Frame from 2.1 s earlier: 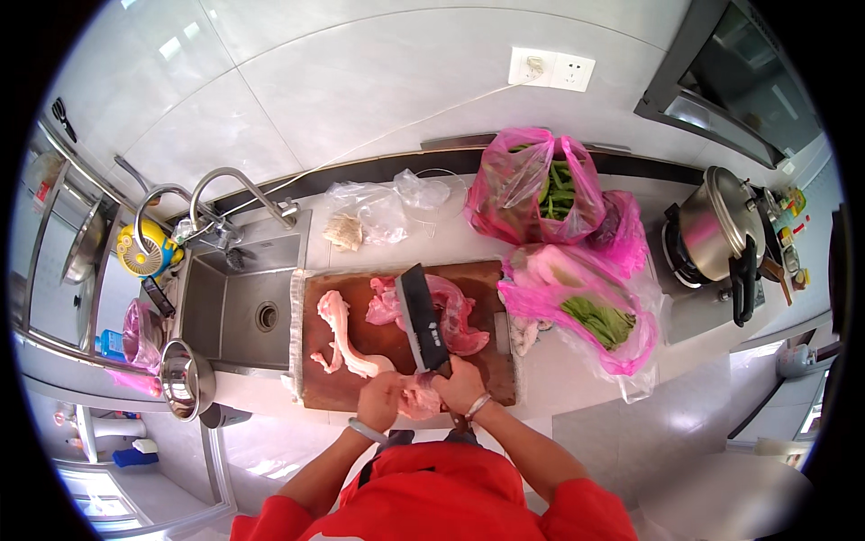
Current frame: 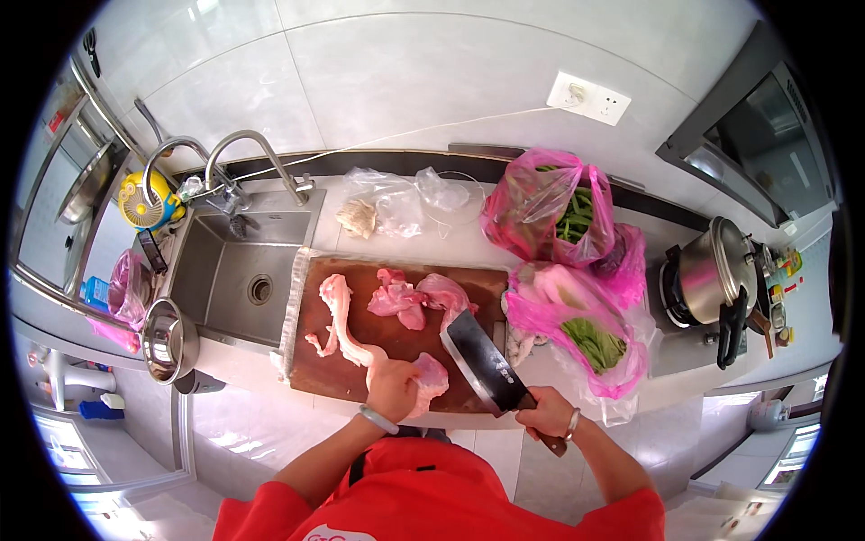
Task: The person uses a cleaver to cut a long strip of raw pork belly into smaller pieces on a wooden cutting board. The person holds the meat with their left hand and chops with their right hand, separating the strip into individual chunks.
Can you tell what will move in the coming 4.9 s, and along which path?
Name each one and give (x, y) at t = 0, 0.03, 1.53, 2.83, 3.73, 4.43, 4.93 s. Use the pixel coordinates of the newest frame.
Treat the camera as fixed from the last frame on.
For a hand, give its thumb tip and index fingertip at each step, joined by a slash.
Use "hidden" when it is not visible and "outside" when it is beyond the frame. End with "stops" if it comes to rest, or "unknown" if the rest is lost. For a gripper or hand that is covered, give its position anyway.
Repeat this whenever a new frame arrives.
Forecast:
cleaver with dark blade: (487, 365) (485, 367) (437, 363) (458, 361) (446, 361) (425, 352) (436, 338)
left hand: (407, 381)/(412, 368) (416, 385)/(418, 370) (402, 366)/(400, 364) (424, 387)/(415, 365) (407, 372)/(403, 367) (406, 373)/(408, 369) (391, 375)/(394, 372)
right hand: (521, 419)/(520, 415) (520, 421)/(519, 417) (471, 408)/(475, 405) (508, 395)/(511, 394) (493, 397)/(499, 394) (462, 388)/(463, 387) (480, 378)/(477, 376)

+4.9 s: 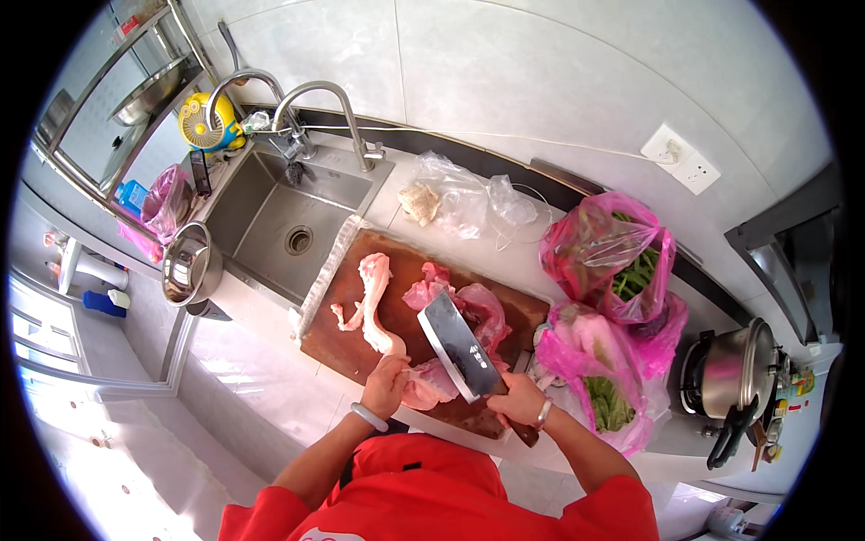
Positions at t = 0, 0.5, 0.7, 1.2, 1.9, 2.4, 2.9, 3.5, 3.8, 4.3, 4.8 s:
cleaver with dark blade: (462, 349) (463, 387) (481, 389) (472, 371) (470, 387) (477, 409) (482, 406) (451, 398) (478, 417) (493, 417) (480, 409)
left hand: (405, 370)/(409, 368) (396, 361)/(400, 363) (388, 362)/(396, 365) (385, 369)/(387, 359) (434, 398)/(434, 390) (423, 395)/(425, 390) (431, 411)/(425, 399) (418, 402)/(423, 395) (416, 406)/(417, 402) (432, 389)/(424, 375) (422, 388)/(413, 368)
right hand: (491, 402)/(489, 398) (508, 427)/(513, 423) (525, 430)/(527, 427) (512, 421)/(512, 417) (511, 431)/(517, 425) (522, 446)/(526, 438) (526, 445)/(528, 437) (500, 433)/(502, 425) (530, 451)/(534, 443) (530, 459)/(537, 453) (508, 461)/(515, 452)

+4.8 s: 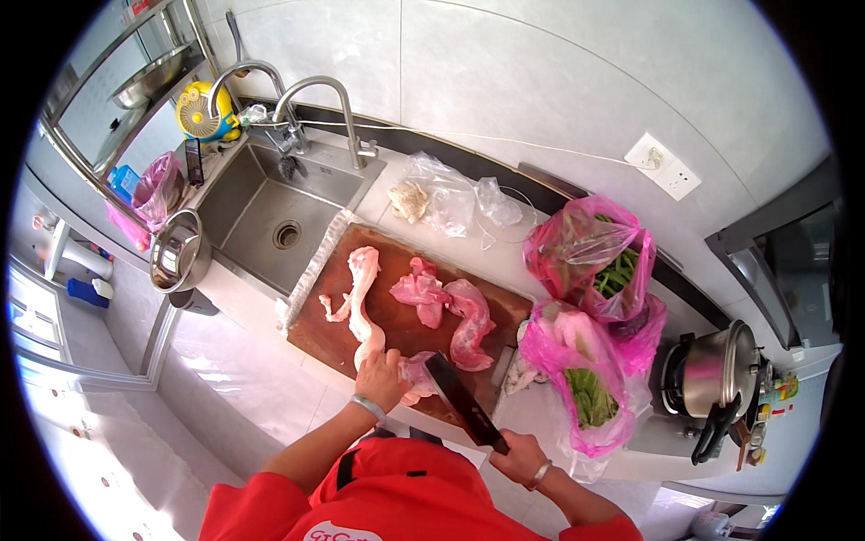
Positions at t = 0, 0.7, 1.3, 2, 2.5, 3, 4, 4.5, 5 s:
cleaver with dark blade: (464, 402) (405, 333) (409, 315) (489, 336) (529, 364) (462, 364) (488, 340) (477, 370) (470, 375)
long strip of pork belly: (370, 335) (363, 339) (368, 343) (369, 339) (371, 339) (364, 338) (372, 362) stops
left hand: (406, 381)/(397, 361) (388, 376)/(395, 365) (380, 390)/(381, 385) (427, 376)/(417, 352) (448, 399)/(459, 389) (396, 391)/(393, 374) (456, 387)/(457, 375) (447, 387)/(449, 383) (444, 389)/(445, 385)
right hand: (493, 453)/(499, 444) (423, 386)/(433, 383) (415, 365)/(417, 360) (483, 397)/(486, 392) (509, 421)/(511, 421) (470, 422)/(476, 414) (503, 398)/(507, 389) (504, 422)/(511, 416) (511, 419)/(516, 413)

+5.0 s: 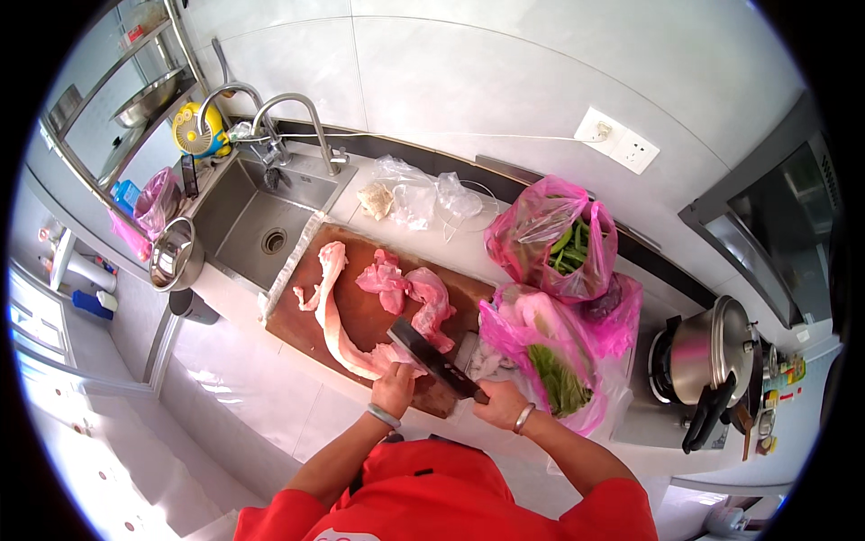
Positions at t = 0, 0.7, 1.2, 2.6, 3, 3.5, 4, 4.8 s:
cleaver with dark blade: (432, 358) (426, 370) (437, 378) (452, 382) (460, 381) (424, 378) (458, 387) (441, 384)
right hand: (475, 404)/(482, 398) (477, 399)/(480, 393) (487, 401)/(490, 397) (504, 406)/(507, 400) (514, 404)/(515, 397) (477, 395)/(480, 391) (509, 407)/(512, 400) (487, 415)/(492, 408)

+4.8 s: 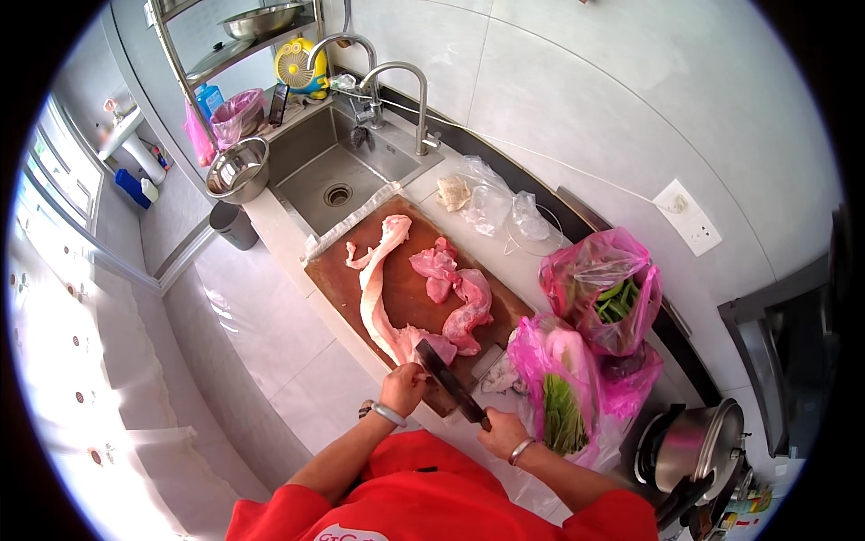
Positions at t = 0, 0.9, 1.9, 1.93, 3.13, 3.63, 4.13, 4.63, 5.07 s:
cleaver with dark blade: (450, 383) (442, 345) (450, 347) (451, 347) (457, 351) (423, 330) (416, 340) (463, 342) (496, 358)
long strip of pork belly: (378, 325) (377, 323) (374, 321) (375, 320) (370, 310) (371, 312) (371, 312) (371, 307) (371, 321)
left hand: (421, 377)/(422, 373) (428, 371)/(417, 364) (411, 346)/(411, 341) (413, 345)/(413, 342) (386, 321)/(387, 325) (395, 344)/(391, 339) (389, 350)/(392, 348) (394, 356)/(402, 332) (433, 378)/(440, 349)
right hand: (481, 428)/(488, 423) (463, 397)/(468, 386) (468, 401)/(473, 390) (468, 401)/(472, 390) (470, 403)/(474, 395) (440, 385)/(446, 380) (422, 387)/(431, 387) (466, 400)/(469, 399) (487, 419)/(489, 416)

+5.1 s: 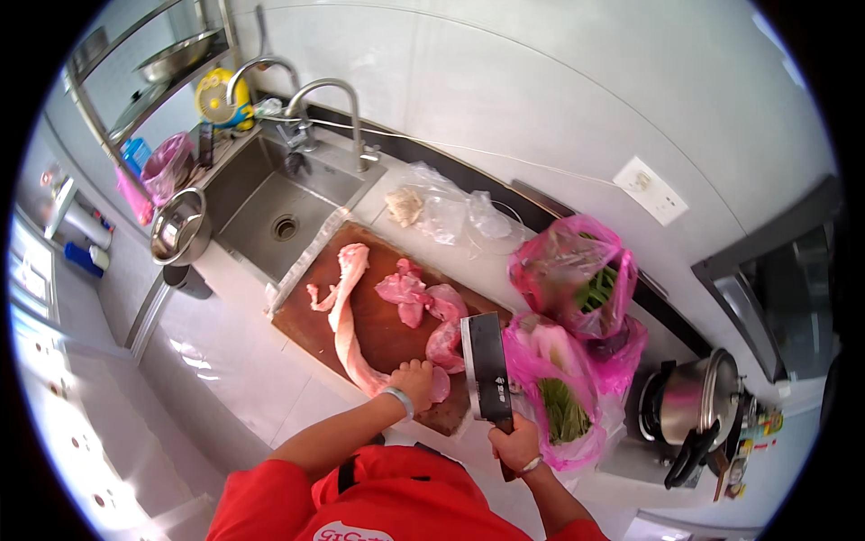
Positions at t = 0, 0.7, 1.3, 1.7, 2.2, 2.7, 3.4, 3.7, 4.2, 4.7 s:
cleaver with dark blade: (487, 369) (490, 374) (474, 365) (427, 359) (428, 355) (416, 354) (388, 341) (391, 341) (391, 328) (408, 361)
long strip of pork belly: (353, 358) (354, 354) (348, 337) (352, 345) (353, 346) (355, 351) stops
left hand: (428, 399)/(427, 369) (432, 378)/(427, 348) (406, 358)/(407, 361) (397, 363)/(393, 360) (400, 364)/(392, 364) (396, 368)/(392, 369) (391, 374)/(386, 376) (380, 374)/(376, 376) (379, 394)/(384, 386) (379, 396)/(387, 383)
right hand: (493, 430)/(493, 426) (493, 436)/(490, 432) (484, 426)/(481, 421) (444, 415)/(450, 410) (447, 411)/(452, 406) (440, 404)/(447, 395) (418, 387)/(427, 380) (424, 388)/(428, 383) (415, 376)/(419, 375) (445, 408)/(453, 401)

